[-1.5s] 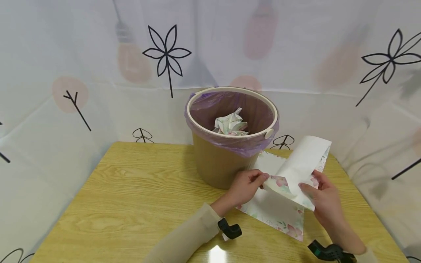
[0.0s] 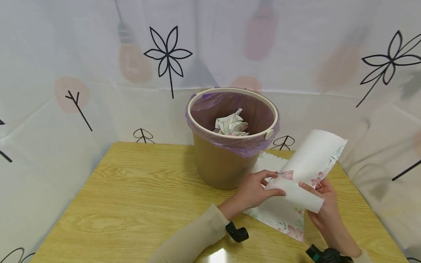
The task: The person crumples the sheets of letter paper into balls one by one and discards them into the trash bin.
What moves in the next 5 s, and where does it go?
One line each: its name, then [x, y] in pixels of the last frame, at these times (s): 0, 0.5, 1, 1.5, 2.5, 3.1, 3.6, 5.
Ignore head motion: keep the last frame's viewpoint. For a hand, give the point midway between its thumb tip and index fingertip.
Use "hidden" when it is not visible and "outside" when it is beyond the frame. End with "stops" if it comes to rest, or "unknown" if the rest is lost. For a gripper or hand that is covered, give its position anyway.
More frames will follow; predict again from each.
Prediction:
floral-bordered letter paper sheet: [305, 169] [300, 165] [295, 161] [296, 165] [280, 168] [281, 171] [287, 183] [283, 179]
left hand: [288, 185] [281, 182] [278, 176] [283, 181] [285, 177] [294, 181] [296, 185] [283, 177]
right hand: [311, 176] [310, 175] [304, 175] [282, 181] [291, 183] [302, 186] [305, 182] [287, 178]

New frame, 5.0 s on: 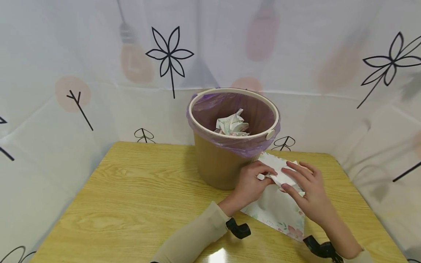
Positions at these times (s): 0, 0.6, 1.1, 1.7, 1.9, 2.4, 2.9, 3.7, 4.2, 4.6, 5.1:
floral-bordered letter paper sheet: [284, 179] [284, 179] [286, 179] [286, 181] [287, 183] [286, 189] [285, 188] [278, 186] [281, 186] [283, 183] [280, 186]
left hand: [283, 177] [285, 178] [285, 180] [286, 184] [287, 185] [292, 195] [297, 197] [291, 179] [289, 173] stops
right hand: [288, 179] [290, 181] [290, 179] [291, 183] [294, 186] [293, 189] [293, 187] [286, 184] [282, 194] [288, 181] [286, 185]

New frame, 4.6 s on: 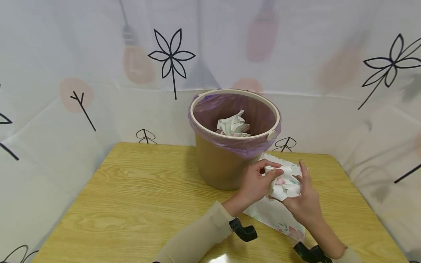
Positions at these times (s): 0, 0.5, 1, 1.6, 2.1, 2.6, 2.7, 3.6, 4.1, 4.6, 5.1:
floral-bordered letter paper sheet: [284, 183] [281, 186] [278, 182] [277, 178] [273, 176] [275, 185] [275, 186] [277, 186] [275, 187] [275, 182] [278, 182]
left hand: [289, 169] [288, 172] [292, 184] [286, 177] [282, 174] [285, 181] [284, 182] [288, 188] [284, 191] [282, 182] [281, 181]
right hand: [289, 181] [287, 185] [288, 185] [286, 181] [285, 183] [288, 188] [286, 187] [291, 185] [286, 188] [278, 185] [284, 184]

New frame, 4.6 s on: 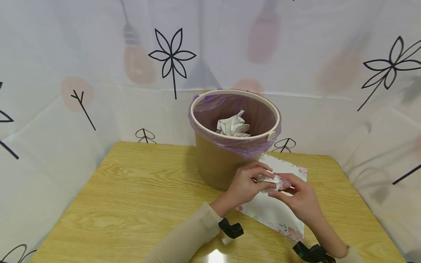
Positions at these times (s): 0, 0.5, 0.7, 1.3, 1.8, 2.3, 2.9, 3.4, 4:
floral-bordered letter paper sheet: [275, 183] [278, 183] [283, 183] [292, 181] [297, 177] [298, 176] [298, 172] [300, 152] [298, 112]
left hand: [281, 183] [281, 181] [275, 178] [251, 177] [217, 160] [191, 119] [204, 117] stops
right hand: [278, 186] [284, 185] [289, 184] [298, 184] [303, 181] [303, 179] [305, 175] [308, 155] [306, 113]

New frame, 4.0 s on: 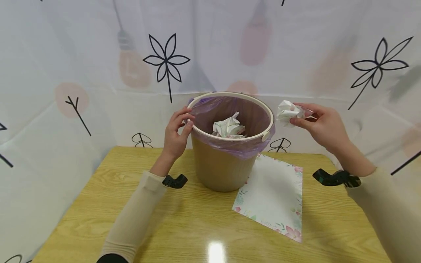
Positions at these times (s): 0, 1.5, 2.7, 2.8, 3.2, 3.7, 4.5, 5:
floral-bordered letter paper sheet: [290, 113] [223, 118] [206, 129] stops
left hand: [199, 120] [198, 120] [198, 121] [198, 121] [198, 121] [198, 120] [196, 118] [185, 130]
right hand: [298, 113] [233, 115] [223, 113] [223, 113] [228, 105] [265, 93] [300, 141] [300, 167]

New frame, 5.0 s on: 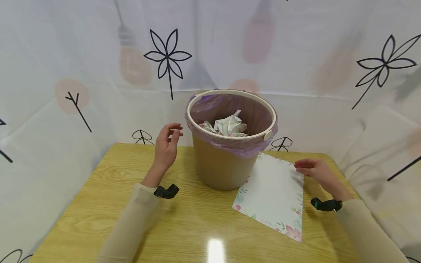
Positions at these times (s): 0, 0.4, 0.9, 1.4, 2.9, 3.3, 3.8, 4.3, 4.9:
floral-bordered letter paper sheet: [271, 194] [271, 194] [271, 194] [271, 195] [277, 188] [279, 192] [276, 191] [275, 193] [274, 188]
left hand: [186, 128] [205, 167] [233, 197] [249, 202] [270, 201] [272, 199] [274, 193] [279, 188] [282, 183]
right hand: [302, 167] [297, 173] [295, 178] [296, 180] [300, 190] [298, 191] [284, 186] [279, 185] [280, 189]

